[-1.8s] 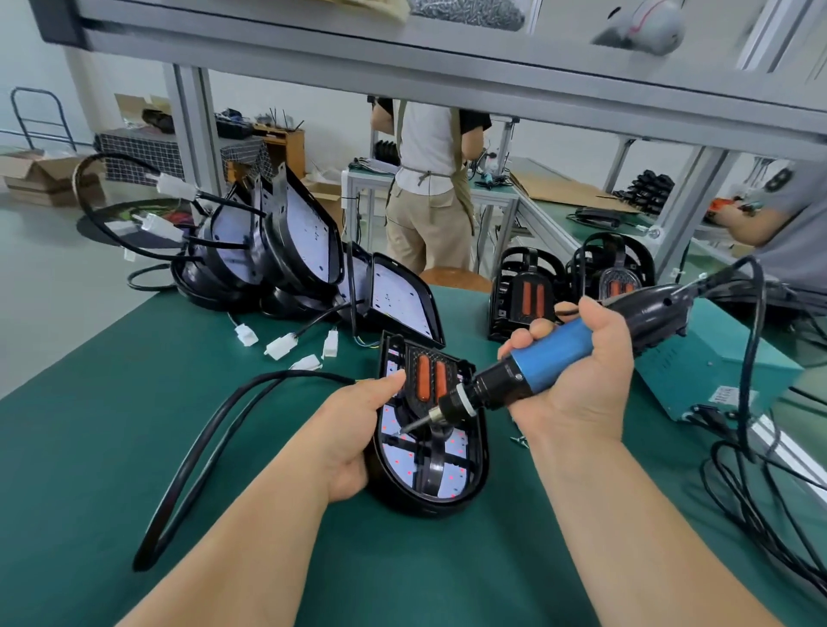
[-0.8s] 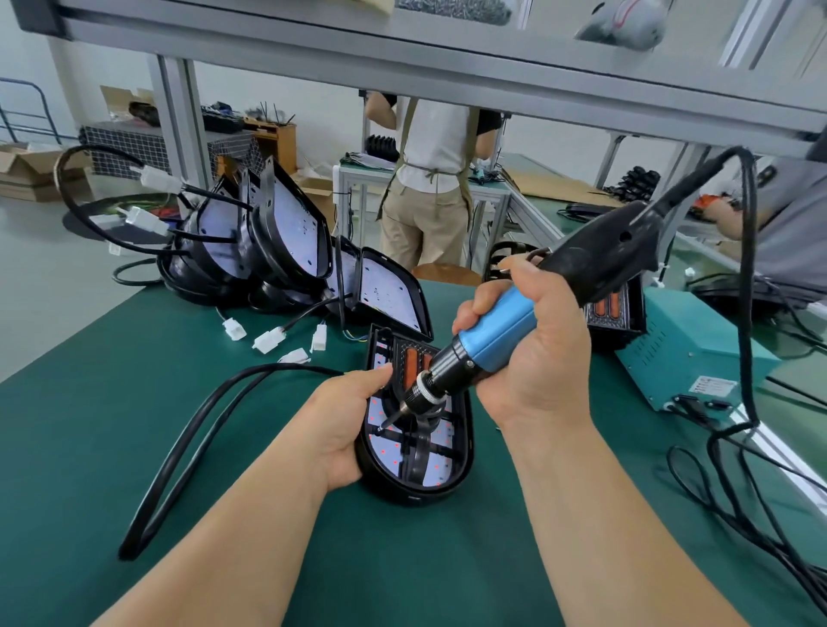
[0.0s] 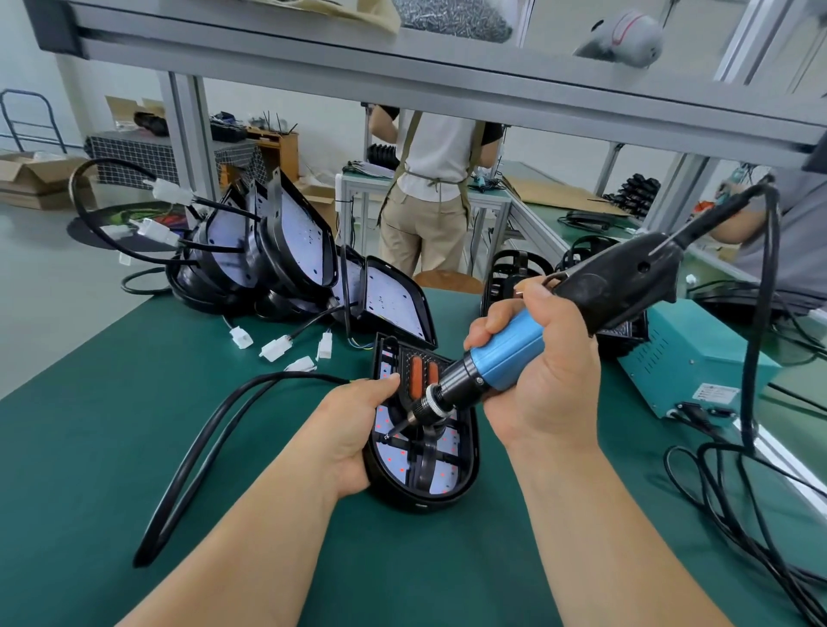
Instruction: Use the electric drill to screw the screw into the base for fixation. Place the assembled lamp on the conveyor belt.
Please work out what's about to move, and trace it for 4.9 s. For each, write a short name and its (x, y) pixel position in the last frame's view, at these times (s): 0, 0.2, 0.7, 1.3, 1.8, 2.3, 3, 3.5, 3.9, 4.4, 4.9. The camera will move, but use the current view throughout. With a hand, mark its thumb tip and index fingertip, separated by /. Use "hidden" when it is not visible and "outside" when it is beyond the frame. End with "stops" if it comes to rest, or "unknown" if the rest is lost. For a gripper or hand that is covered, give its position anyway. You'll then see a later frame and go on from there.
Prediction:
blue and black electric screwdriver: (519, 343) (518, 342) (519, 341) (519, 342) (526, 348) (627, 381) (628, 436) (628, 442) (637, 438) stops
assembled black lamp with cable: (423, 424) (422, 424) (423, 423) (424, 425) (426, 427) (425, 423) (413, 417) (414, 409) (422, 407) (435, 421) (454, 383)
left hand: (402, 383)/(432, 395) (400, 383)/(432, 396) (401, 385)/(432, 396) (409, 386)/(435, 397) (415, 387)/(437, 399) (408, 386)/(431, 398) (401, 380)/(417, 386) (394, 372)/(416, 370) (399, 370)/(421, 363) (380, 337)/(369, 350) (349, 346)/(355, 375)
right hand: (513, 290)/(515, 306) (512, 289)/(513, 305) (515, 290)/(516, 304) (512, 291)/(513, 310) (522, 298)/(524, 313) (621, 312)/(615, 343) (605, 409)/(619, 425) (613, 416)/(647, 458) (502, 365)/(511, 408) (479, 392)/(500, 425) (500, 376)/(514, 414)

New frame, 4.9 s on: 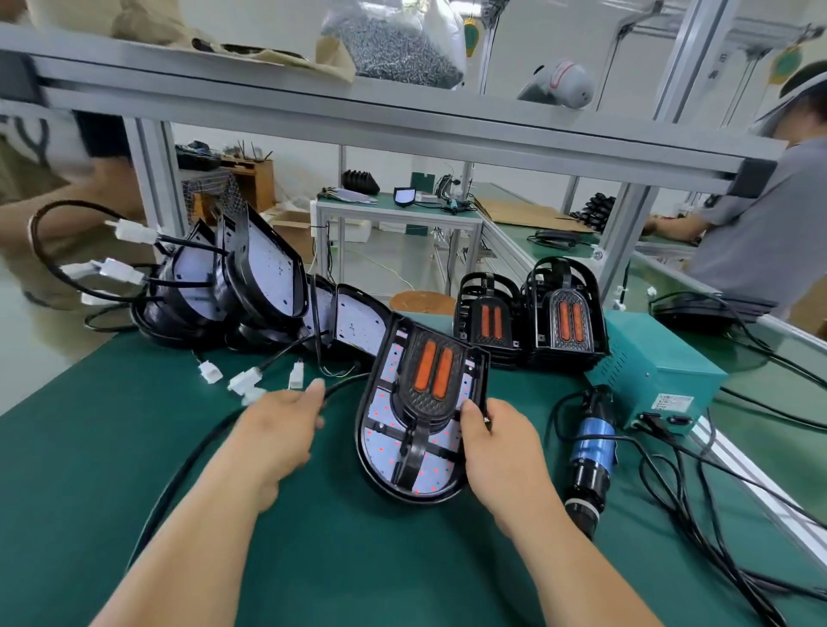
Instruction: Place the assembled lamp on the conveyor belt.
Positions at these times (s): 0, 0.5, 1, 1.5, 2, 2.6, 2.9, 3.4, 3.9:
assembled black lamp with cable: (423, 407) (362, 351) (327, 323) (381, 382) (424, 420) (441, 421) (444, 409) (431, 414) (377, 369)
left hand: (319, 376)/(325, 405) (331, 359)/(337, 341) (304, 340)/(319, 323) (352, 376)/(362, 366) (385, 408)/(391, 382) (348, 395)/(363, 387) (356, 381)/(376, 393) (409, 411)/(401, 374) (355, 373)/(344, 343)
right hand: (467, 398)/(480, 435) (431, 417)/(411, 411) (369, 444)/(354, 493) (413, 450)/(418, 424) (447, 389)/(419, 384) (450, 395)/(444, 375) (466, 385)/(444, 370) (447, 386)/(429, 377) (431, 384)/(363, 424)

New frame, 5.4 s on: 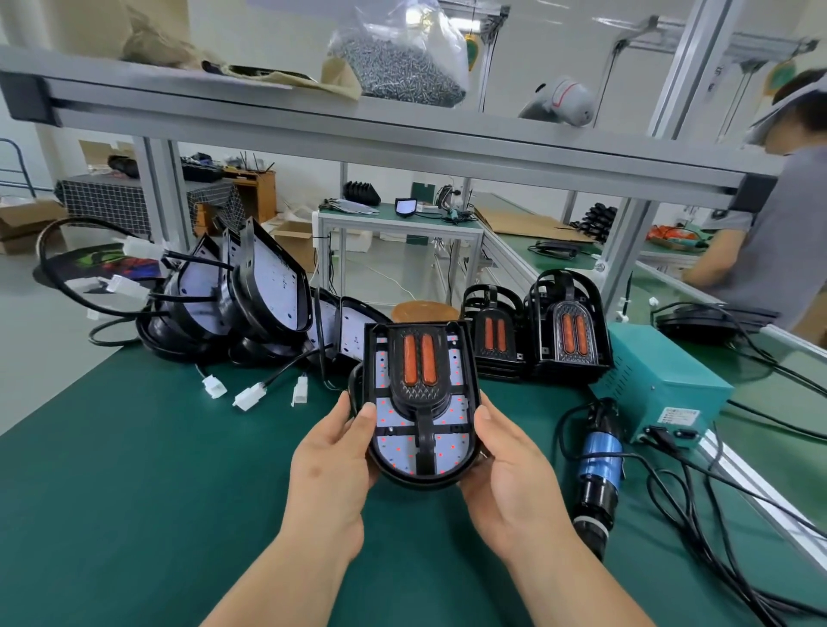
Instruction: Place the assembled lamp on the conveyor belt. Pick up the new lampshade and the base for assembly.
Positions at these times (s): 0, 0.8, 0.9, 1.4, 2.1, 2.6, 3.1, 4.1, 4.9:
assembled black lamp with cable: (420, 401) (644, 419) (728, 453) outside hidden hidden hidden hidden hidden
left hand: (372, 406)/(362, 382) (559, 408)/(574, 389) (631, 436)/(647, 416) outside outside outside outside (395, 403)/(401, 400) (339, 390)/(349, 388)
right hand: (468, 410)/(444, 382) (711, 443)/(691, 421) (818, 492)/(782, 457) outside unknown

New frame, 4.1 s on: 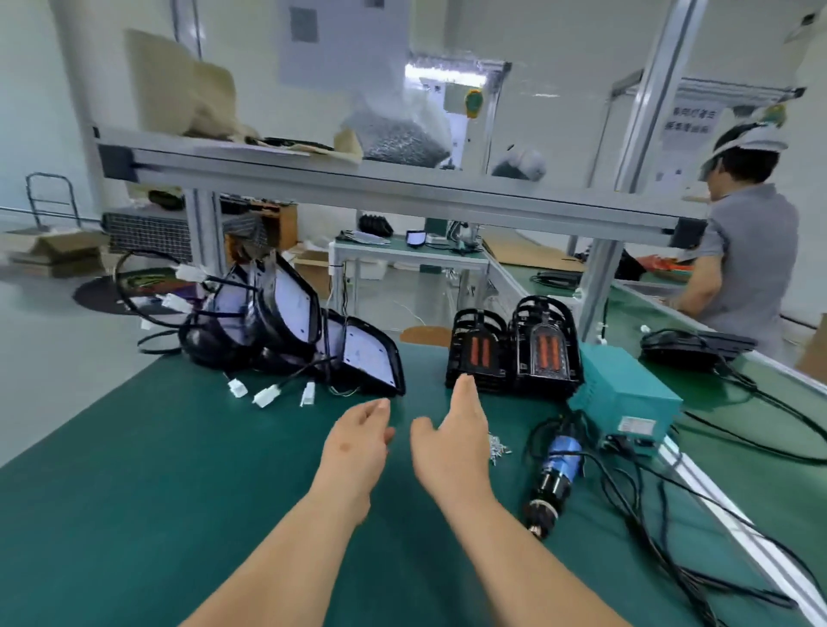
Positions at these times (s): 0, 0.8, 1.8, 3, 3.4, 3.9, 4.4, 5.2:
black lamp base with white LED board: (367, 354) (364, 352) (347, 392) (337, 389) (342, 394) (344, 393) (350, 393) (378, 405)
black lampshade frame with orange strips: (478, 348) (478, 348) (478, 348) (351, 377) (355, 399) (356, 401) (361, 401) (390, 417)
left hand: (382, 400)/(388, 399) (339, 391)/(347, 390) (343, 393)/(341, 371) (305, 359)/(357, 375) (301, 364)/(360, 377) (346, 392)/(347, 375) (348, 395)/(349, 375) (380, 421)/(379, 380)
right hand: (424, 417)/(462, 371) (399, 368)/(393, 386) (414, 381)/(418, 407) (331, 391)/(362, 386) (326, 411)/(368, 388) (378, 373)/(397, 372) (388, 378)/(380, 405) (372, 362)/(391, 353)

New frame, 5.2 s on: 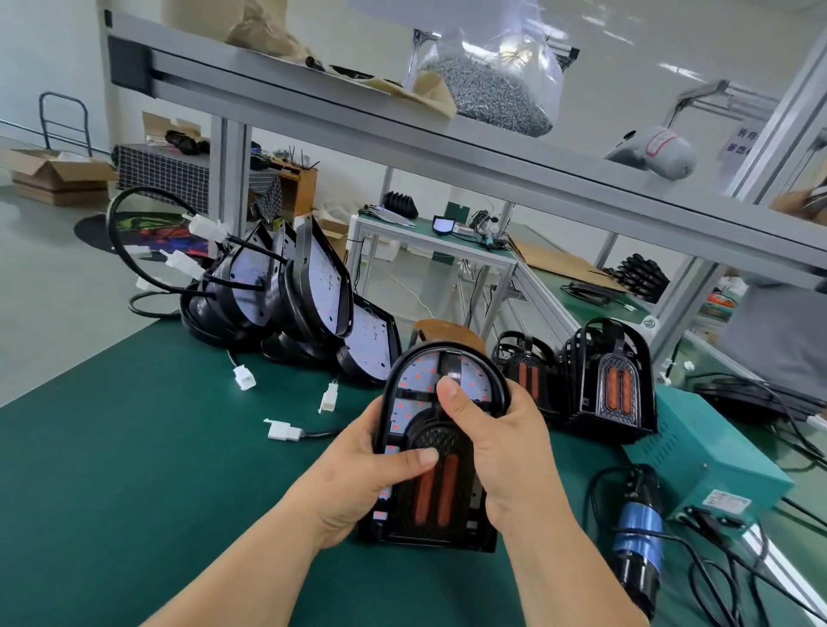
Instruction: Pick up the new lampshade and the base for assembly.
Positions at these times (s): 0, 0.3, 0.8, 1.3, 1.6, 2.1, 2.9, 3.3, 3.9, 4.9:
black lamp base with white LED board: (437, 446) (448, 422) (444, 384) (365, 401) (383, 425) (410, 405) (406, 391) (401, 391) (372, 416) (362, 483)
black lampshade frame with orange strips: (437, 452) (446, 426) (440, 383) (363, 395) (383, 417) (412, 396) (409, 382) (403, 382) (371, 407) (362, 474)
left hand: (433, 464)/(431, 405) (408, 412)/(396, 361) (407, 431)/(411, 403) (345, 380)/(363, 365) (375, 399)/(381, 386) (413, 433)/(417, 412) (386, 419)/(390, 400) (386, 418)/(391, 400) (363, 381)/(369, 380) (295, 360)/(340, 368)
right hand: (438, 389)/(452, 374) (487, 365)/(479, 361) (496, 392)/(465, 370) (420, 393)/(408, 413) (418, 416)/(409, 435) (437, 413)/(423, 423) (414, 436)/(416, 417) (389, 432)/(406, 412) (374, 467)/(395, 424) (376, 453)/(370, 434)

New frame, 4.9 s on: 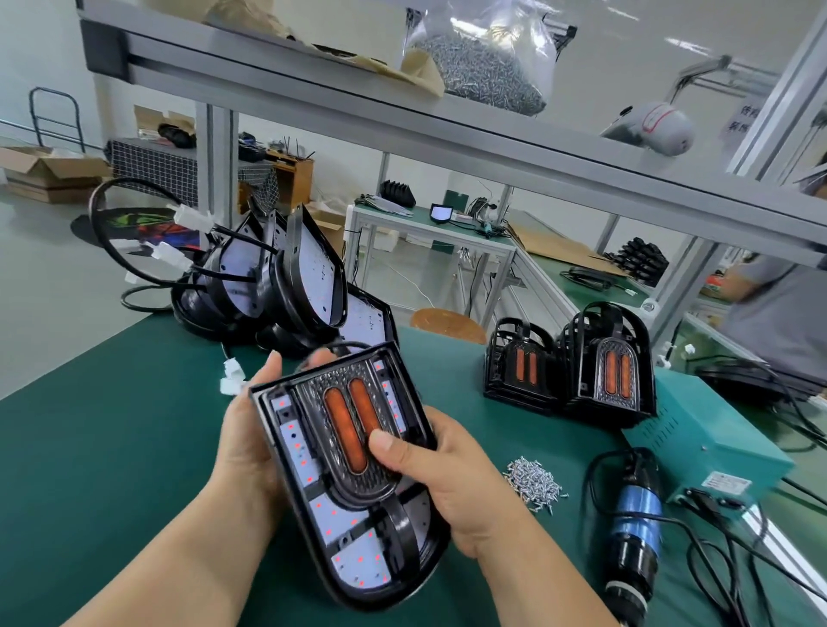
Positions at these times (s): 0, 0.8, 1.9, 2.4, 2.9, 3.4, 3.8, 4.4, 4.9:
black lamp base with white LED board: (355, 472) (400, 452) (438, 420) (449, 395) (433, 379) (437, 375) (451, 405) (404, 433) (401, 456)
black lampshade frame with orange strips: (354, 463) (401, 442) (442, 412) (454, 390) (439, 372) (442, 369) (457, 398) (407, 423) (404, 446)
left hand: (285, 350)/(331, 357) (396, 419)/(399, 400) (423, 489)/(409, 401) (429, 486)/(412, 425) (423, 446)/(405, 410) (416, 436)/(411, 410) (428, 460)/(418, 436) (404, 413)/(410, 395) (399, 417)/(408, 416)
right hand: (368, 442)/(363, 423) (404, 406)/(398, 408) (460, 377)/(447, 388) (438, 402)/(445, 391) (402, 417)/(428, 387) (404, 417)/(440, 384) (463, 382)/(457, 374) (408, 403)/(413, 388) (426, 388)/(413, 399)

